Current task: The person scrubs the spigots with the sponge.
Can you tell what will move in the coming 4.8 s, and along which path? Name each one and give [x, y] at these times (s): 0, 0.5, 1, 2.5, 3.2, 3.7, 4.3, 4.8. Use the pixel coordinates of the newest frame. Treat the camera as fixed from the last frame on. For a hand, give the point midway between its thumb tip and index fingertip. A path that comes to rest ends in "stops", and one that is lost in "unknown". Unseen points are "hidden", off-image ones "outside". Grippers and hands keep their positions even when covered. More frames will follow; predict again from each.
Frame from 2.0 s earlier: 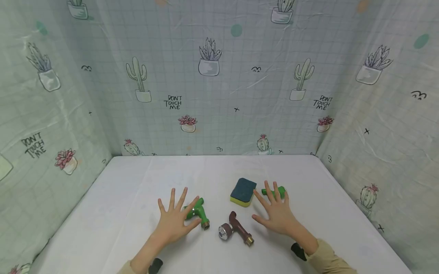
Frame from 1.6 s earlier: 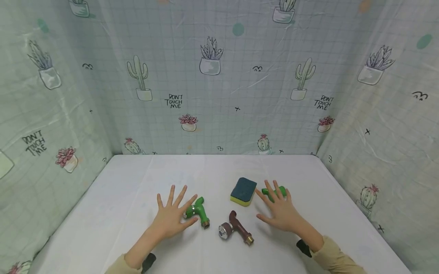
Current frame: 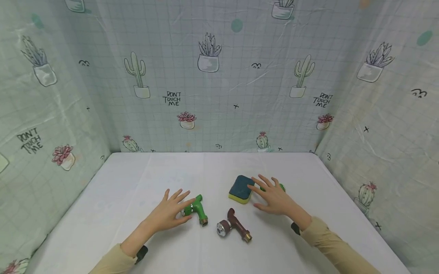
blue and yellow sponge: [241, 189] [241, 189] [241, 189] [241, 192] [249, 196] [254, 198] [261, 199] [259, 206]
left hand: [192, 209] [190, 210] [191, 210] [192, 211] [193, 211] [197, 211] [206, 212] [207, 214]
right hand: [250, 196] [247, 195] [243, 195] [237, 195] [245, 199] [251, 198] [258, 201] [256, 207]

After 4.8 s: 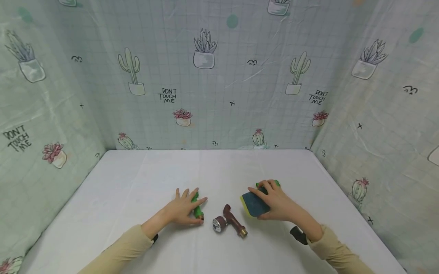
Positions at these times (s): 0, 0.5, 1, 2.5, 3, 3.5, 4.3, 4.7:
blue and yellow sponge: [255, 203] [254, 205] [254, 206] [232, 206] [231, 204] [228, 200] [224, 197] [224, 201]
green spigot: [196, 206] [196, 207] [194, 201] [204, 195] [210, 206] [212, 209] [212, 211] [211, 198]
left hand: [203, 211] [203, 212] [198, 209] [200, 186] [208, 198] [209, 197] [208, 191] [205, 189]
right hand: [252, 204] [251, 206] [250, 208] [227, 208] [226, 206] [222, 202] [219, 202] [219, 206]

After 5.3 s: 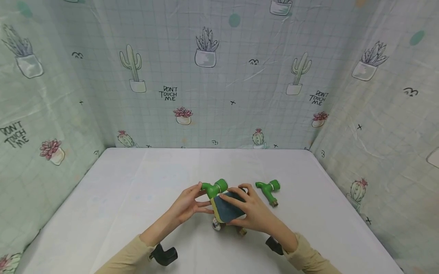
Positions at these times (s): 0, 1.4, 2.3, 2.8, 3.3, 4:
blue and yellow sponge: [228, 206] [241, 184] [229, 198] [240, 196] [244, 199] [248, 196]
right hand: [223, 211] [234, 187] [223, 200] [234, 199] [238, 202] [242, 199]

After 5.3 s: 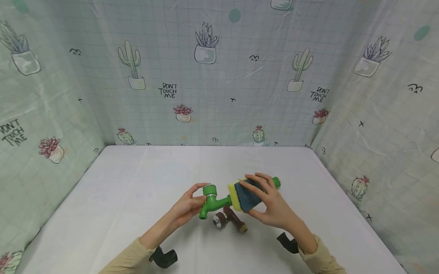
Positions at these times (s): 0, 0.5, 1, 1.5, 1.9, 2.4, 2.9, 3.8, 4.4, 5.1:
blue and yellow sponge: [246, 195] [241, 200] [239, 198] [238, 198] [236, 200] [235, 204] [244, 191] [239, 199] [242, 192] [251, 186]
green spigot: [213, 202] [216, 210] [218, 210] [218, 202] [219, 194] [219, 193] [223, 198] [220, 200] [223, 200] [225, 195]
left hand: [207, 192] [213, 198] [214, 199] [213, 192] [211, 187] [212, 185] [212, 187] stops
right hand: [241, 197] [238, 203] [237, 199] [235, 198] [234, 200] [231, 202] [239, 194] [236, 201] [239, 196] [248, 188]

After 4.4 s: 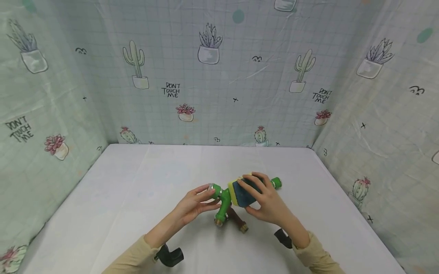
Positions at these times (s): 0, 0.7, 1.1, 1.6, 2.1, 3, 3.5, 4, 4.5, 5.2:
blue and yellow sponge: [244, 192] [252, 185] [252, 187] [247, 190] [244, 192] [249, 183] [240, 188] [242, 181] [234, 193] [242, 186]
left hand: [212, 189] [212, 187] [211, 186] [212, 184] [214, 185] [218, 190] [218, 188] [219, 189] [217, 181] [221, 195]
right hand: [241, 195] [249, 188] [248, 188] [242, 192] [240, 193] [244, 186] [234, 191] [235, 184] [229, 195] [240, 187]

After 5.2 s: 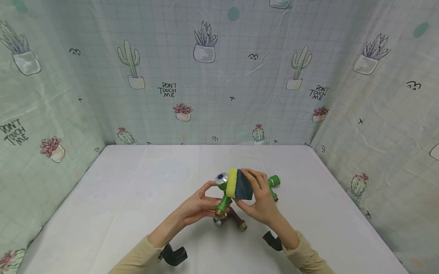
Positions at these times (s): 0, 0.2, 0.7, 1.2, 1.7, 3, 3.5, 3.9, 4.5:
green spigot: [224, 190] [225, 191] [218, 187] stops

